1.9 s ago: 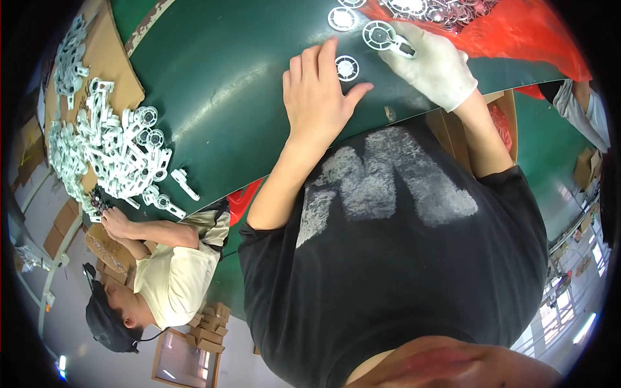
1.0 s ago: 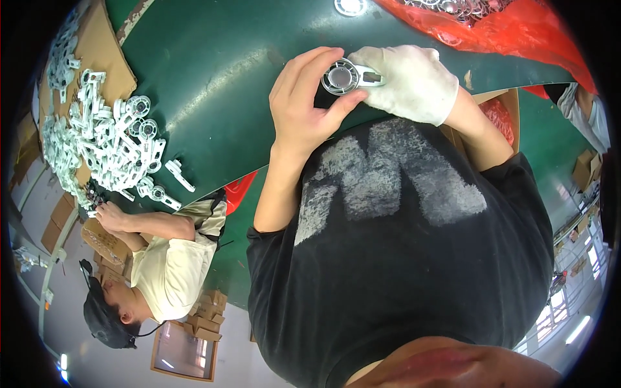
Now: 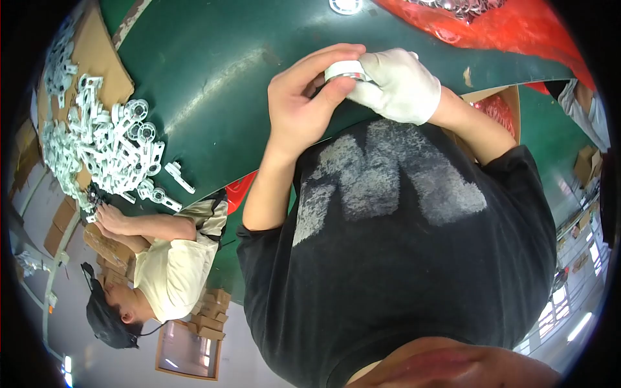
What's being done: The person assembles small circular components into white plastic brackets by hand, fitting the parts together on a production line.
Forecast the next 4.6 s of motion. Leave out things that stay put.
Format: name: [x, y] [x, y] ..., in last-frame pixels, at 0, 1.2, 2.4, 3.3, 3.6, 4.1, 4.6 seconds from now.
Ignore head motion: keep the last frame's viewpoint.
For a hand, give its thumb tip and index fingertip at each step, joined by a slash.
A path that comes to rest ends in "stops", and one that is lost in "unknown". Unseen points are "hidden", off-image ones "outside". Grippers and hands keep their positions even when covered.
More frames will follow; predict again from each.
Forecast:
white plastic bracket: [349, 71] [303, 39] [374, 52] [368, 56] [366, 58] [353, 59] [345, 71]
chrome ring insert: [345, 3] [345, 3] [359, 48] [352, 54] [351, 56] [348, 69] [339, 82]
left hand: [354, 78]/[356, 54] [307, 23]/[281, 17] [356, 64]/[360, 26] [359, 73]/[341, 59] [363, 75]/[336, 68] [371, 82]/[360, 37] [365, 80]/[363, 55]
right hand: [339, 88]/[331, 70] [331, 75]/[332, 19] [381, 68]/[377, 57] [372, 73]/[366, 72] [373, 71]/[368, 78] [345, 78]/[331, 65] [345, 86]/[336, 69]

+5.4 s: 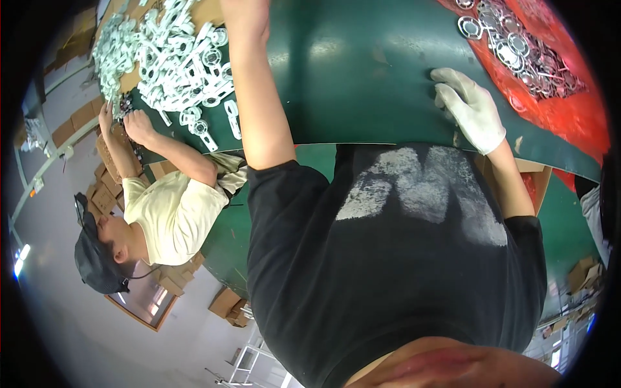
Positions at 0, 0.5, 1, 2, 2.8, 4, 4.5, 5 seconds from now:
white plastic bracket: [222, 80] [233, 73] [490, 70] [464, 51] [461, 71] [460, 88] [408, 6] hidden
chrome ring insert: hidden hidden [478, 28] [407, 52] [377, 43] [439, 94] outside hidden
thin metal rod: hidden hidden hidden [464, 59] [480, 69] stops
left hand: outside [246, 68]/[233, 62] [480, 52]/[471, 35] [412, 62]/[421, 47] [380, 55]/[382, 27] [447, 106]/[455, 71] outside [441, 67]/[427, 54]
right hand: [440, 89]/[433, 76] [435, 83]/[427, 73] [470, 76]/[476, 60] [459, 63]/[464, 47] [460, 80]/[462, 62] [431, 100]/[423, 89] [450, 91]/[448, 80] [453, 88]/[449, 82]

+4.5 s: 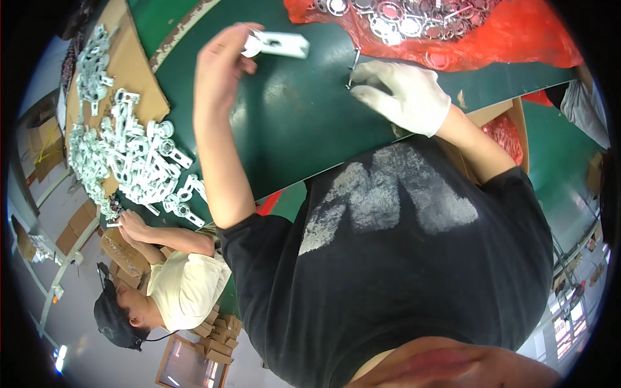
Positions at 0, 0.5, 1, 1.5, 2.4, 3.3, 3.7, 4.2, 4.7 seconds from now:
white plastic bracket: [201, 189] [201, 189] [201, 189] [201, 188] [397, 58] [352, 90] stops
chrome ring insert: hidden [330, 4] [330, 4] [330, 4] [326, 16] [337, 89] [339, 91] [340, 98] [343, 99]
left hand: [243, 29]/[259, 27] [349, 72]/[332, 68] [161, 35]/[154, 31] [210, 186]/[192, 180] [341, 30]/[320, 3] [344, 101]/[336, 79] [346, 105]/[342, 79] [353, 109]/[351, 79] [359, 119]/[348, 74]
right hand: [360, 93]/[360, 82] [369, 86]/[364, 81] [377, 75]/[371, 73] [372, 83]/[365, 77] [387, 68]/[392, 52] [361, 92]/[360, 76] [358, 98]/[354, 85] [360, 106]/[362, 94] [341, 108]/[352, 112]

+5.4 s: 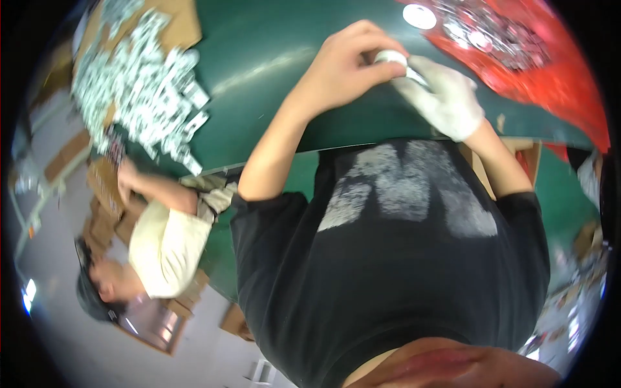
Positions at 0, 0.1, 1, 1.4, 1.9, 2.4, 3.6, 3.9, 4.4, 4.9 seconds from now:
white plastic bracket: [401, 65] [366, 31] hidden hidden hidden hidden hidden hidden hidden hidden
chrome ring insert: [390, 66] [342, 29] hidden hidden hidden hidden hidden hidden hidden hidden
white plastic bracket: [194, 124] [194, 124] [226, 90] [448, 60] [454, 76] [436, 67] [429, 76] [413, 29] outside hidden
chrome ring insert: [419, 16] [419, 16] [419, 16] [419, 16] [384, 43] [409, 60] [391, 71] hidden hidden hidden
white plastic bracket: [193, 92] [193, 92] [193, 92] [193, 92] [193, 92] [193, 92] [193, 92] [193, 92] [256, 76] [427, 66]
left hand: [392, 64]/[393, 52] [336, 10]/[338, 7] [238, 98]/[218, 94] [417, 58]/[424, 19] [390, 54]/[370, 22] [409, 78]/[410, 42] [401, 66]/[404, 53] outside [261, 76]/[240, 69] [413, 41]/[423, 33]
right hand: [398, 83]/[402, 65] [405, 73]/[403, 52] [404, 76]/[396, 55] [433, 74]/[437, 57] [440, 84]/[445, 69] [436, 77]/[433, 62] [400, 100]/[402, 83] [414, 96]/[410, 84] [400, 87]/[394, 77] [421, 67]/[425, 35]

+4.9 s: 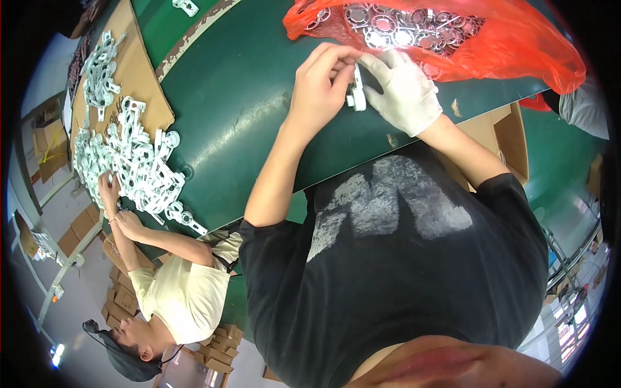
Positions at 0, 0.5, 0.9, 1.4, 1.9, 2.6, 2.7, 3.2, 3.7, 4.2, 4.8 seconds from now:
white plastic bracket: [357, 89] [326, 81] [323, 97] [327, 106] [333, 89] [348, 106] [352, 102] [349, 112] hidden hidden hidden
chrome ring insert: hidden [317, 11] [299, 29] [264, 89] [315, 93] [335, 107] [337, 109] [346, 119] hidden hidden hidden
left hand: [351, 66]/[356, 56] [330, 14]/outside [311, 39]/[295, 24] [269, 86]/[251, 77] [325, 105]/[306, 77] [342, 119]/[334, 89] [345, 120]/[340, 90] [356, 121]/[356, 97] [196, 49]/[197, 41] [195, 137]/[183, 146] [286, 96]/[279, 76]
right hand: [367, 87]/[360, 57] [356, 86]/[327, 80] [340, 95]/[323, 88] [339, 100]/[327, 84] [347, 87]/[337, 73] [346, 118]/[353, 105] [341, 119]/[356, 118] [346, 124]/[342, 104] [353, 94]/[346, 77] [352, 89]/[346, 81] [336, 103]/[327, 78]

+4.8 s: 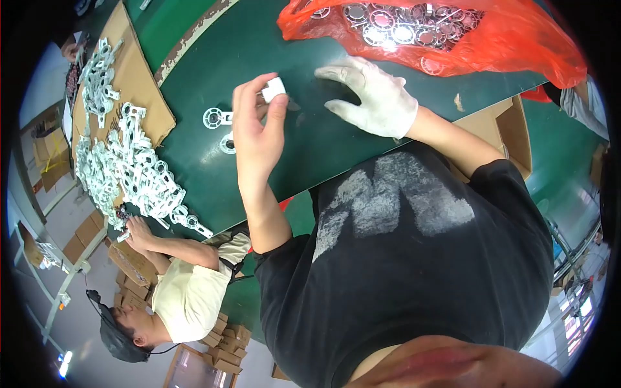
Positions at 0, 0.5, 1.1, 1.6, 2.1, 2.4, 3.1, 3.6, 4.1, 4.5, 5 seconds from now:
white plastic bracket: [274, 90] [375, 53] [384, 76] [356, 100] [357, 108] [358, 109] [347, 120] outside stops
chrome ring insert: hidden [318, 9] [368, 72] [343, 100] [344, 106] [348, 111] [344, 127] outside stops
white plastic bracket: hidden [285, 83] [285, 83] [285, 83] [285, 83] [285, 83] [285, 83] [285, 83] [311, 76] [407, 55] [407, 69]
left hand: [283, 98]/[275, 78] [322, 20]/outside [344, 71]/[341, 50] [355, 107]/[338, 75] [360, 114]/[338, 81] [365, 120]/[341, 89] [360, 123]/[358, 99] [167, 44]/[168, 39] [309, 91]/[302, 67] [356, 50]/[362, 38] [346, 16]/[336, 17]
right hand: [334, 103]/[324, 77] [367, 74]/[372, 50] [370, 93]/[368, 76] [359, 113]/[360, 102] [363, 123]/[366, 112] [366, 117]/[363, 113] [349, 131]/[344, 116] [355, 101]/[349, 86] [363, 99]/[358, 85] [381, 66]/[379, 47] [395, 81]/[396, 59]

